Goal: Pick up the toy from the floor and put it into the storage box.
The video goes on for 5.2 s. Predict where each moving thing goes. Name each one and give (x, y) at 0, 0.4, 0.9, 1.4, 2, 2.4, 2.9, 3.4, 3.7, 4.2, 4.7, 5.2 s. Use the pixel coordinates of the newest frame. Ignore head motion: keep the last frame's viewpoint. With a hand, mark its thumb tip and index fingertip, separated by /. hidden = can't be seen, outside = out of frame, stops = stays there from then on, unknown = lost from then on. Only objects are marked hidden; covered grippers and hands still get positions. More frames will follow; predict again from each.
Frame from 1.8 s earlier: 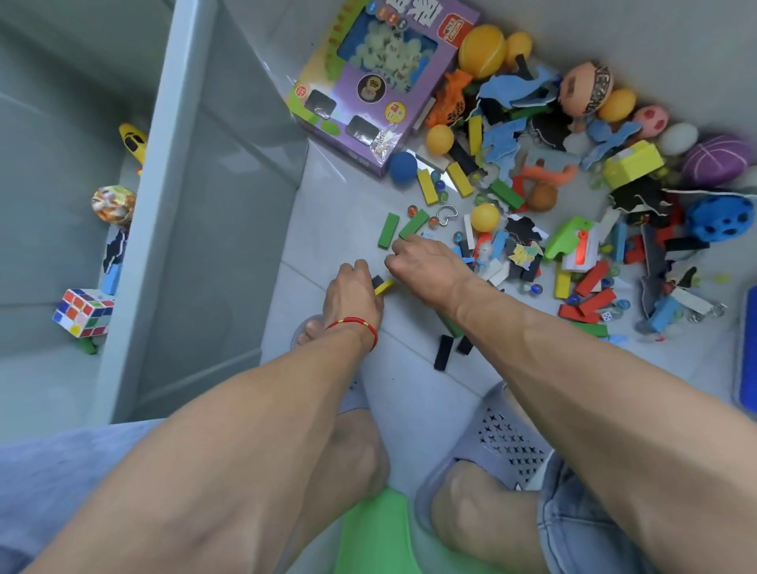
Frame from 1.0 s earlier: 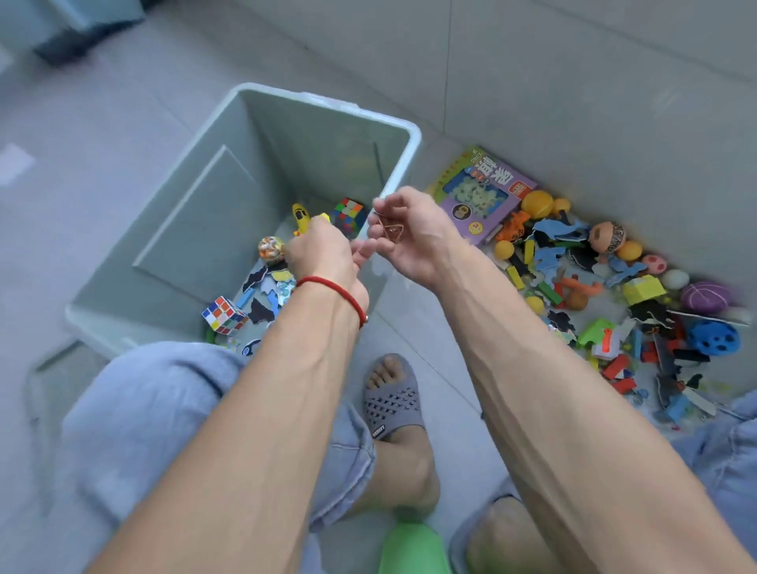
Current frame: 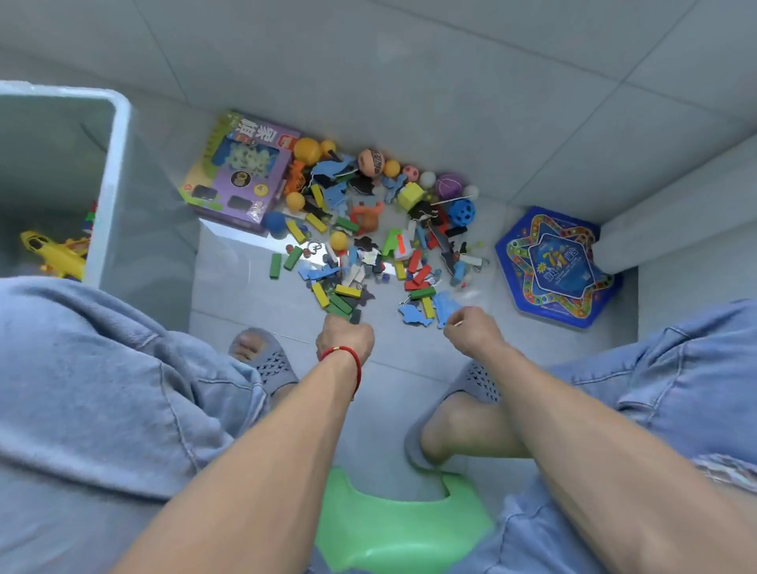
light blue flat cutout: (446, 308) hidden hidden hidden (443, 308) (410, 321) (384, 288) hidden hidden hidden hidden hidden
blue dolphin cutout: (413, 314) (413, 314) (413, 314) (413, 314) (413, 314) (407, 325) (378, 296) hidden hidden hidden hidden hidden
yellow domino block: (428, 308) (411, 321) (388, 339) (364, 358) (360, 366) (352, 369) (334, 334) hidden hidden hidden hidden hidden
green domino block: (421, 293) (421, 293) (428, 301) (381, 333) (381, 339) (367, 341) hidden hidden hidden hidden hidden hidden
twisted metal puzzle link: hidden hidden (407, 300) (407, 300) (407, 300) (407, 300) (407, 300) (407, 300) (407, 300) (404, 301) (376, 314) (342, 331)
left hand: (364, 330)/(359, 329) (370, 333)/(369, 326) (380, 332)/(386, 326) (382, 325)/(393, 325) (381, 338)/(394, 329) (368, 336)/(378, 328) (325, 298)/(335, 293) outside (188, 170)/(188, 164) (339, 308)/(343, 310) (354, 322)/(356, 324) (340, 308)/(356, 315)
right hand: (452, 328)/(450, 327) (432, 307)/(427, 288) (438, 309)/(432, 297) (431, 302)/(427, 301) (438, 316)/(452, 302) (410, 338)/(419, 313) (371, 298)/(365, 297) outside/(17, 158) (345, 217)/(344, 225) (418, 306)/(407, 298) (411, 306)/(408, 305) (392, 279)/(396, 280)

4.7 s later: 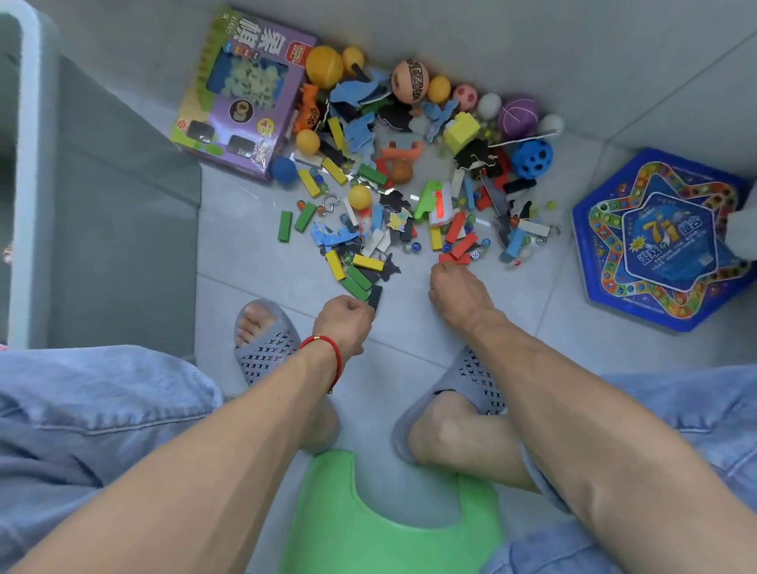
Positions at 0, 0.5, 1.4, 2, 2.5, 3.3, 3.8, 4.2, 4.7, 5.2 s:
green and white plastic toy: (434, 202) (434, 202) (434, 202) (434, 202) (434, 202) (434, 202) (434, 202) (426, 199) (438, 194) (2, 142)
twisted metal puzzle link: (398, 300) (350, 324) (323, 346) hidden hidden (339, 304) (346, 308) (356, 302) (335, 288) hidden
black animal cutout: (389, 267) (389, 267) (408, 291) (365, 325) (356, 321) (342, 316) (346, 317) (358, 312) (337, 300) hidden
blue glass marble: (415, 247) (415, 247) (415, 247) (415, 247) (414, 249) (413, 251) (391, 281) (368, 311) (347, 298) outside
left hand: (367, 313)/(370, 315) (351, 294)/(368, 306) (323, 316)/(340, 320) (362, 305)/(374, 317) (342, 319)/(351, 311) (337, 288)/(355, 295) (343, 286)/(358, 292) (359, 287)/(368, 291) (336, 271)/(346, 275) outside
right hand: (446, 285)/(442, 282) (422, 257)/(427, 259) (406, 297)/(415, 290) (347, 337)/(358, 334) (404, 266)/(397, 261) (405, 251)/(422, 238) (374, 287)/(381, 289) (410, 226)/(410, 213) (421, 217)/(429, 185) outside/(25, 152)

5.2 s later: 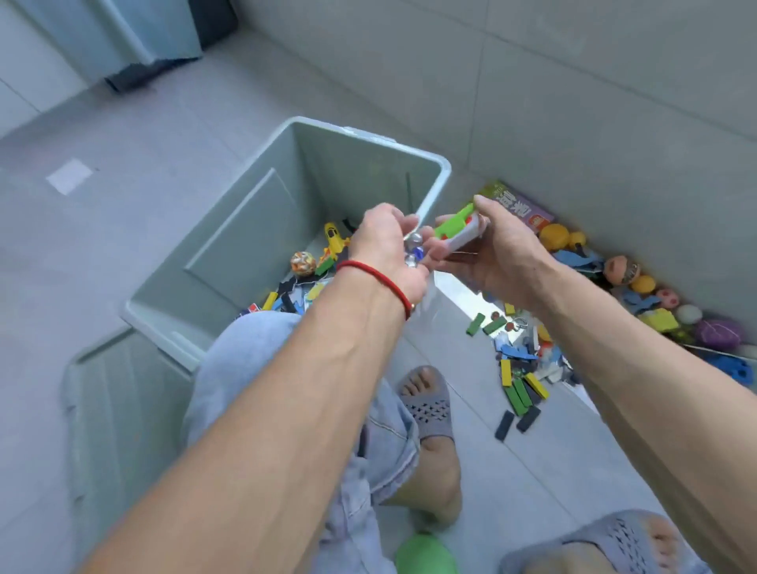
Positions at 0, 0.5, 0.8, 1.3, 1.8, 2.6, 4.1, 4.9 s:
green and white plastic toy: (459, 227) (361, 275) hidden hidden hidden hidden hidden hidden
yellow fish cutout: (577, 364) (577, 364) (577, 364) (577, 364) (571, 361) (582, 367) (543, 362) (405, 205)
left hand: (408, 226)/(421, 224) (328, 200)/(325, 200) (511, 256)/(502, 258) (521, 378)/(520, 367) (521, 373)/(523, 347) (523, 354)/(520, 345) (454, 269)/(444, 266) (346, 184)/(345, 200)
right hand: (470, 203)/(438, 229) (462, 217)/(450, 236) (603, 335)/(592, 346) (575, 379)/(590, 364) (563, 363)/(574, 352) (568, 357)/(573, 360) (528, 351)/(529, 345) (411, 163)/(397, 191)

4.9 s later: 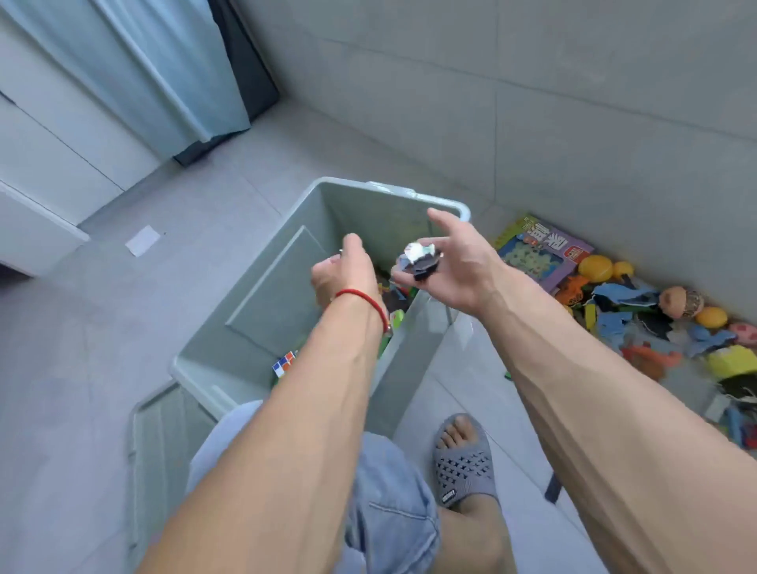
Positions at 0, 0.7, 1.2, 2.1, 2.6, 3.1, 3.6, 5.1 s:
black domino block: (553, 486) (553, 486) (554, 474) (535, 415) (532, 410) hidden hidden hidden
black domino block: (583, 476) (583, 476) (582, 472) (584, 460) hidden hidden hidden hidden
pair of green domino blocks: (569, 451) (569, 451) (569, 451) (570, 469) (605, 458) (416, 279) hidden hidden
yellow domino block: (550, 423) (550, 423) (550, 423) (547, 426) (541, 410) (349, 280) hidden hidden
yellow and black domino blocks: (591, 440) (591, 440) (591, 440) (591, 440) (591, 440) (591, 440) (591, 440) (667, 459)
pair of green domino blocks: (524, 368) (524, 368) (524, 368) (524, 368) (524, 368) (524, 368) (524, 368) (518, 382)
left hand: (356, 244)/(358, 258) (560, 452)/(557, 441) (559, 477)/(539, 466) (545, 431)/(529, 417) (540, 421)/(530, 424) (367, 276)/(374, 279) (490, 263)/(492, 271) (516, 390)/(518, 364)
right hand: (419, 217)/(409, 243) (608, 488)/(606, 477) (577, 474)/(592, 483) (564, 478)/(589, 466) (614, 457)/(600, 464) (418, 271)/(414, 283) (681, 314)/(692, 326) (678, 446)/(661, 435)

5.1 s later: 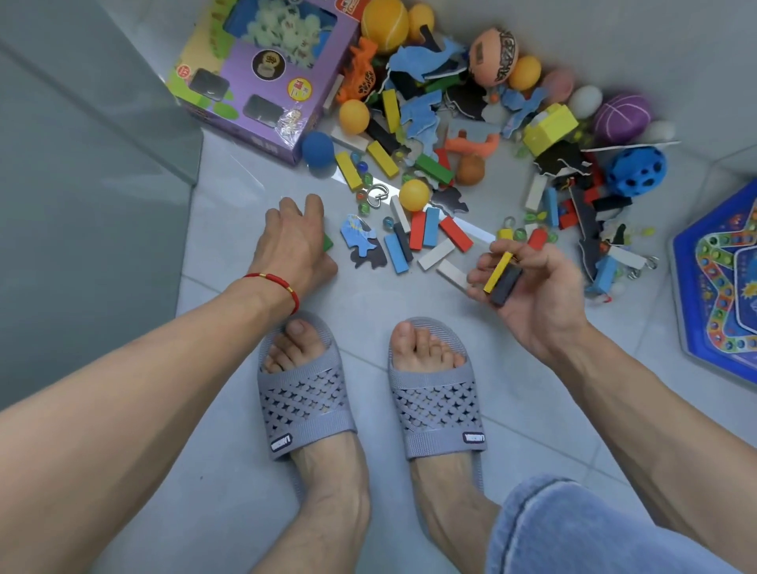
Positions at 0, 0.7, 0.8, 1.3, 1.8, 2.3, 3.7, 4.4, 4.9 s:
yellow and black domino blocks: (503, 278) (462, 269) (437, 266) (438, 259) (438, 251) (439, 241) hidden hidden hidden
pair of green domino blocks: (324, 243) hidden hidden hidden hidden (244, 298) hidden hidden hidden
blue and black animal cutouts: (363, 243) (363, 243) (363, 243) (364, 246) (352, 259) (248, 242) hidden hidden hidden
white domino block: (453, 275) (448, 265) (424, 262) (425, 255) (426, 246) (427, 236) hidden hidden hidden
metal ring puzzle: (376, 195) (376, 195) (376, 195) (376, 195) (376, 195) (376, 195) (376, 195) (366, 206) (360, 234)
left hand: (322, 255)/(315, 217) (332, 228)/(334, 222) (328, 225)/(333, 217) (368, 237)/(354, 202) (358, 257)/(322, 242) (267, 269)/(245, 289) (349, 217)/(349, 199) (367, 205)/(358, 204) (351, 220)/(366, 208)
right hand: (513, 259)/(494, 251) (439, 276)/(429, 268) (415, 269)/(411, 266) (400, 224)/(397, 209) (381, 213)/(372, 201) (408, 201)/(410, 208) (390, 195)/(392, 182) (479, 230)/(493, 209) (412, 208)/(420, 179)

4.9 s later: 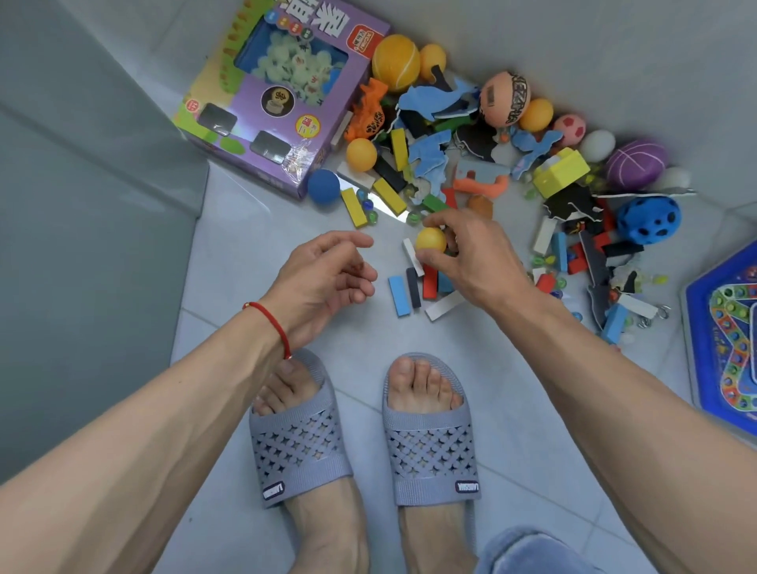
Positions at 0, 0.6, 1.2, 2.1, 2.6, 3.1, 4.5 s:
small yellow ball: (431, 243) (330, 317) (311, 317) hidden hidden hidden hidden
metal ring puzzle: (364, 275) (354, 313) (335, 307) hidden hidden hidden hidden
light blue domino block: (614, 323) (614, 323) (614, 323) (614, 323) (614, 323) (614, 323) (447, 320)
small gray and red figure: (609, 347) (609, 347) (609, 347) hidden hidden hidden (473, 353)
left hand: (355, 263)/(370, 250) (348, 292)/(370, 286) (324, 297)/(352, 281) unknown
right hand: (417, 249)/(427, 219) (404, 261)/(406, 243) (425, 271)/(419, 258) unknown

